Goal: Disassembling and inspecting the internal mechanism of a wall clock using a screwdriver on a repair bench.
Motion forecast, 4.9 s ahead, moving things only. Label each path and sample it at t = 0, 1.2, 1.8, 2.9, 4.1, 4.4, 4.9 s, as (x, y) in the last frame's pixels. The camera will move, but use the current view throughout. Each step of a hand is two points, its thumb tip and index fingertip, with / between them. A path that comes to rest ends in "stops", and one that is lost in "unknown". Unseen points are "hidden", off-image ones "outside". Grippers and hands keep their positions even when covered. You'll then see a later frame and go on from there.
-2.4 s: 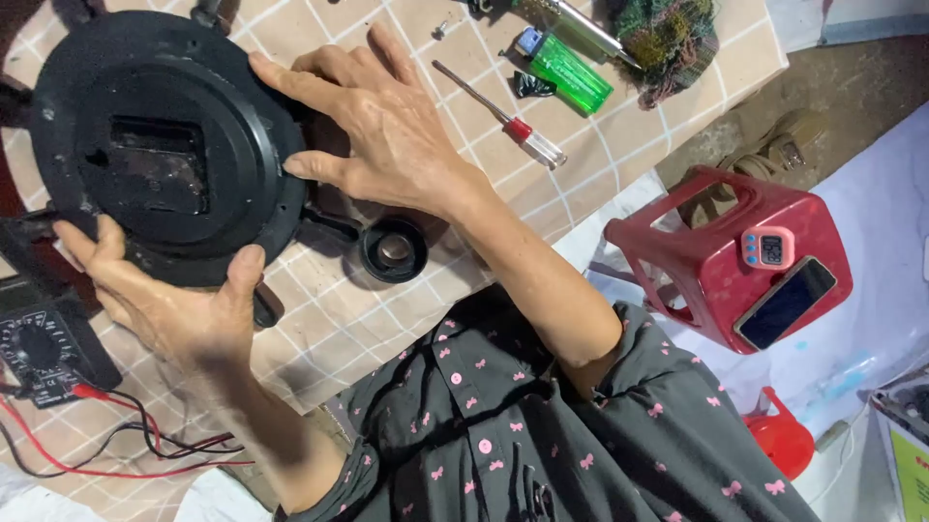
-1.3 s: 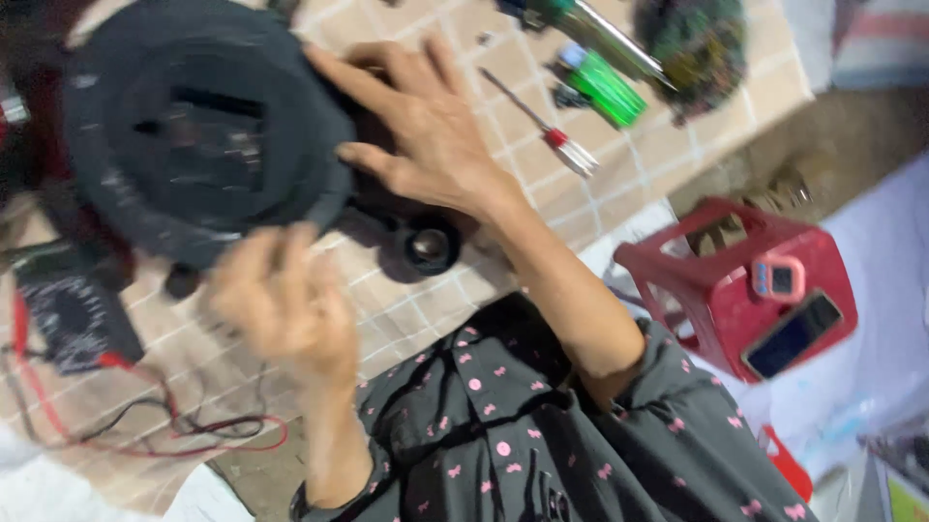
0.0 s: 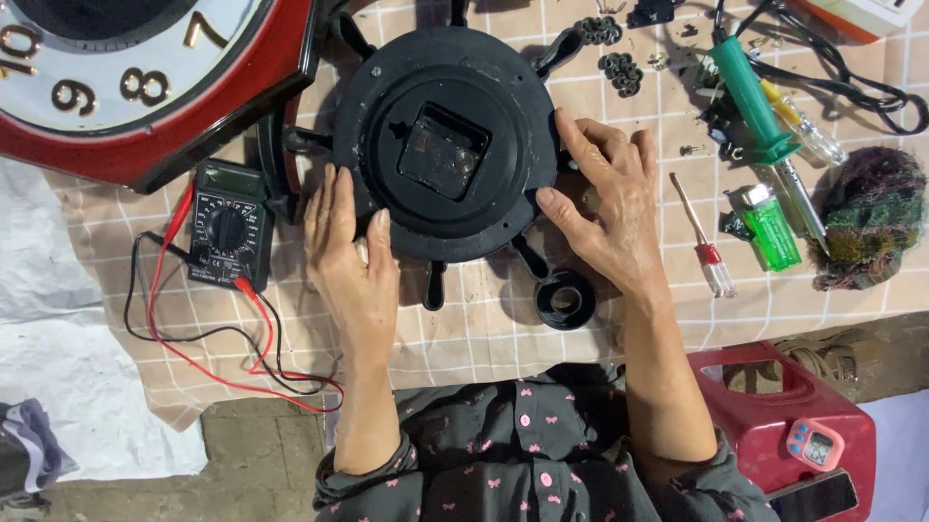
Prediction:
black ship-wheel wall clock: (444, 144) (445, 148) (429, 151) (429, 131) (422, 148) (433, 149) (425, 146)
left hand: (375, 210)/(341, 170) (383, 217)/(353, 181) (408, 177)/(348, 116) (460, 170)/(377, 86) (452, 175)/(361, 95) (484, 262)/(461, 226) (470, 256)/(472, 249)
right hand: (533, 192)/(564, 110) (703, 148)/(699, 142) (666, 185)/(661, 188) (568, 225)/(543, 203) (595, 210)/(541, 198) (576, 210)/(541, 199) (574, 209)/(537, 202)

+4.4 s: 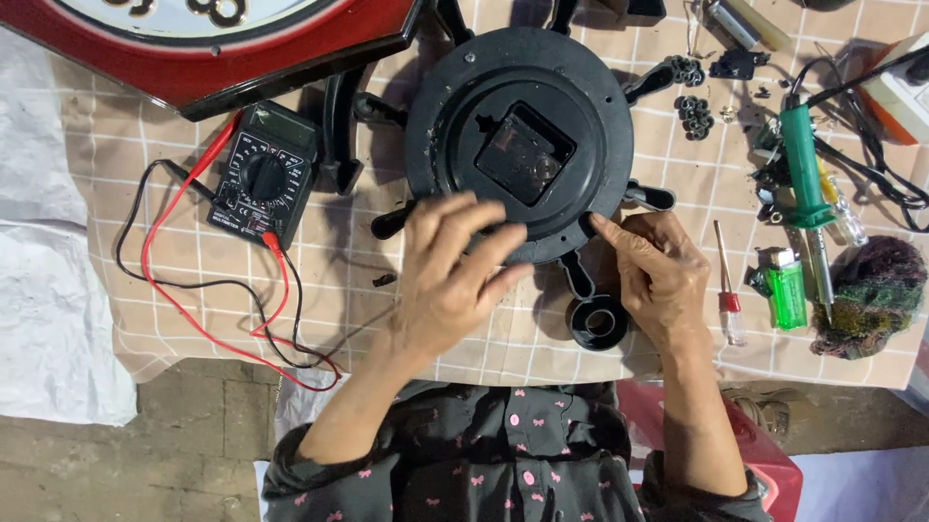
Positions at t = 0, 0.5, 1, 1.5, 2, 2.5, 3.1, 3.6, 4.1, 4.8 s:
black ship-wheel wall clock: (520, 146) (522, 144) (521, 140) (511, 145) (504, 149) (503, 155) (494, 157) (493, 157) (493, 165) (498, 168)
left hand: (533, 268)/(523, 229) (522, 260)/(529, 254) (528, 260)/(533, 257) (523, 265)/(534, 256) (530, 270)/(546, 256) (537, 277)/(536, 274) (535, 278)/(535, 278) (526, 276)/(536, 273) (524, 285)/(534, 277) (523, 288)/(526, 287)
right hand: (628, 236)/(598, 218) (626, 235)/(595, 220) (624, 234)/(590, 217) (622, 236)/(603, 210) (607, 239)/(607, 240) (570, 237)/(566, 244) (568, 246)/(555, 262) (572, 249)/(559, 260) (568, 245)/(552, 242) (567, 245)/(576, 237)

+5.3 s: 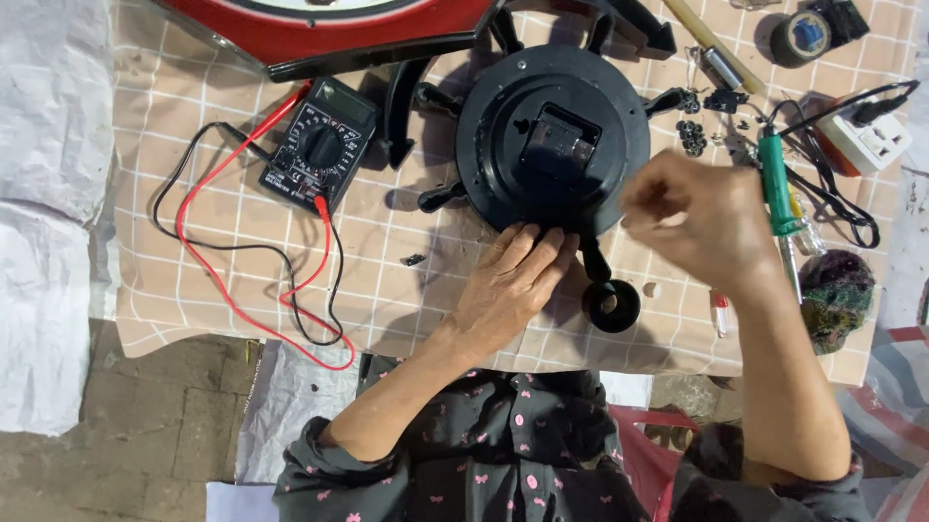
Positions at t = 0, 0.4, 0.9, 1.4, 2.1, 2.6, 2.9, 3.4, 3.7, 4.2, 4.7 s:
black ship-wheel wall clock: (553, 144) (556, 147) (571, 167) (605, 172) (613, 170) (615, 167) (623, 161) (611, 166) stops
small silver screw: hidden (683, 203) hidden hidden hidden hidden hidden hidden (736, 228) (724, 227) (721, 225)
left hand: (547, 257)/(574, 239) (538, 272)/(507, 242) (520, 282)/(501, 258) (512, 248)/(496, 213) (516, 165)/(516, 133) (532, 164)/(531, 136) (522, 155)/(509, 125) (518, 148)/(513, 112) (518, 149)/(514, 112) (524, 162)/(517, 116) (572, 253)/(568, 241)
right hand: (637, 201)/(631, 201) (708, 197)/(701, 197) (692, 236)/(699, 234) (712, 277)/(706, 272) (730, 232)/(711, 237) (751, 232)/(733, 237) (765, 230)/(755, 232) (741, 242)/(734, 247) (734, 240)/(724, 243) stops

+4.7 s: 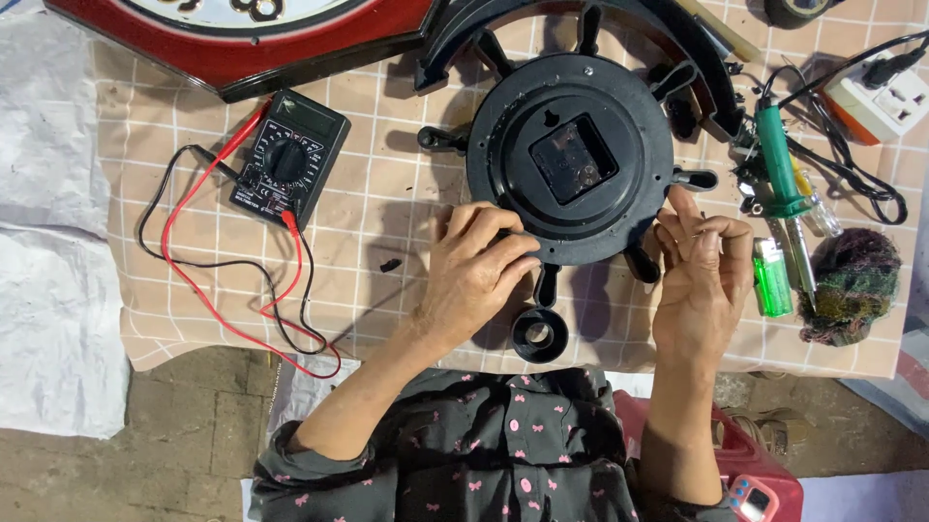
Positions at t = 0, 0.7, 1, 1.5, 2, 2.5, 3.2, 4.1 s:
right hand: (713, 235)/(703, 234) (608, 313)/(612, 309) (592, 302)/(599, 297) (591, 300)/(599, 295) (588, 304)/(593, 299) (591, 308)/(599, 299) (589, 305)/(598, 299) (583, 307)/(589, 301)

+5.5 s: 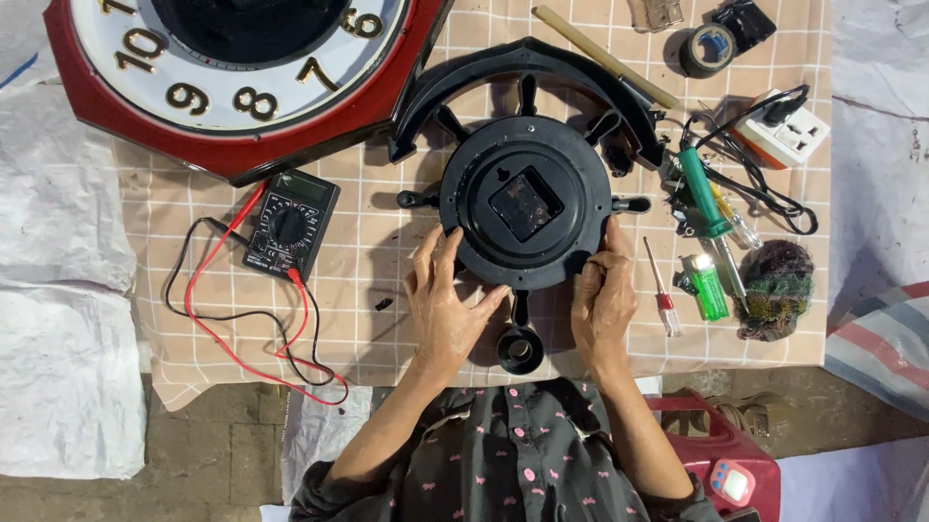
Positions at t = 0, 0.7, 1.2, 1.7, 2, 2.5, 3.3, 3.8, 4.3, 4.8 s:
left hand: (507, 289)/(460, 231) (507, 284)/(509, 286) (504, 284)/(509, 282) (495, 287)/(439, 230) (495, 285)/(441, 233) (499, 286)/(447, 236) (512, 290)/(443, 231) (511, 291)/(442, 231) (500, 286)/(511, 281) (499, 292)/(507, 286)
right hand: (593, 263)/(594, 268) (595, 265)/(593, 269) (595, 261)/(592, 266) (598, 265)/(594, 267) (600, 264)/(596, 269) (602, 263)/(597, 267) (620, 273)/(614, 272) (620, 274)/(615, 274) (600, 279)/(596, 279) (595, 275)/(593, 275)

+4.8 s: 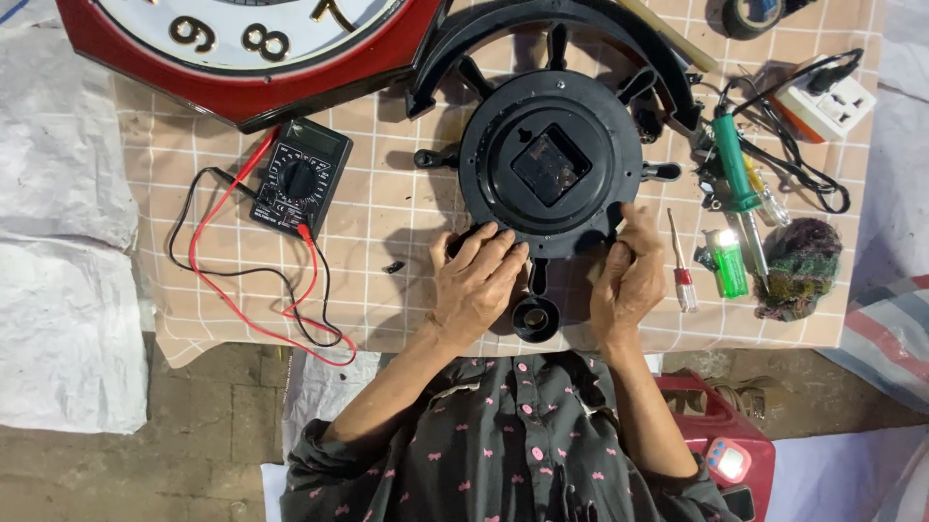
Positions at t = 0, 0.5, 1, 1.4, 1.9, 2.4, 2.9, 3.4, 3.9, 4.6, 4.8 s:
small silver screw: hidden (573, 246) hidden hidden hidden hidden (540, 250) (540, 250) hidden hidden hidden
left hand: (517, 257)/(526, 251) (512, 258)/(522, 253) (503, 259)/(511, 268) (500, 262)/(508, 269) (503, 264)/(513, 264) (505, 262)/(514, 262) (508, 258)/(524, 254) (520, 249)/(529, 252) (540, 237)/(539, 247) stops
right hand: (622, 242)/(618, 242) (575, 248)/(579, 242) (539, 246)/(536, 250) (539, 245)/(533, 254) (541, 259)/(540, 266) (544, 245)/(543, 242) (674, 271)/(694, 259) (680, 288)/(695, 282) stops

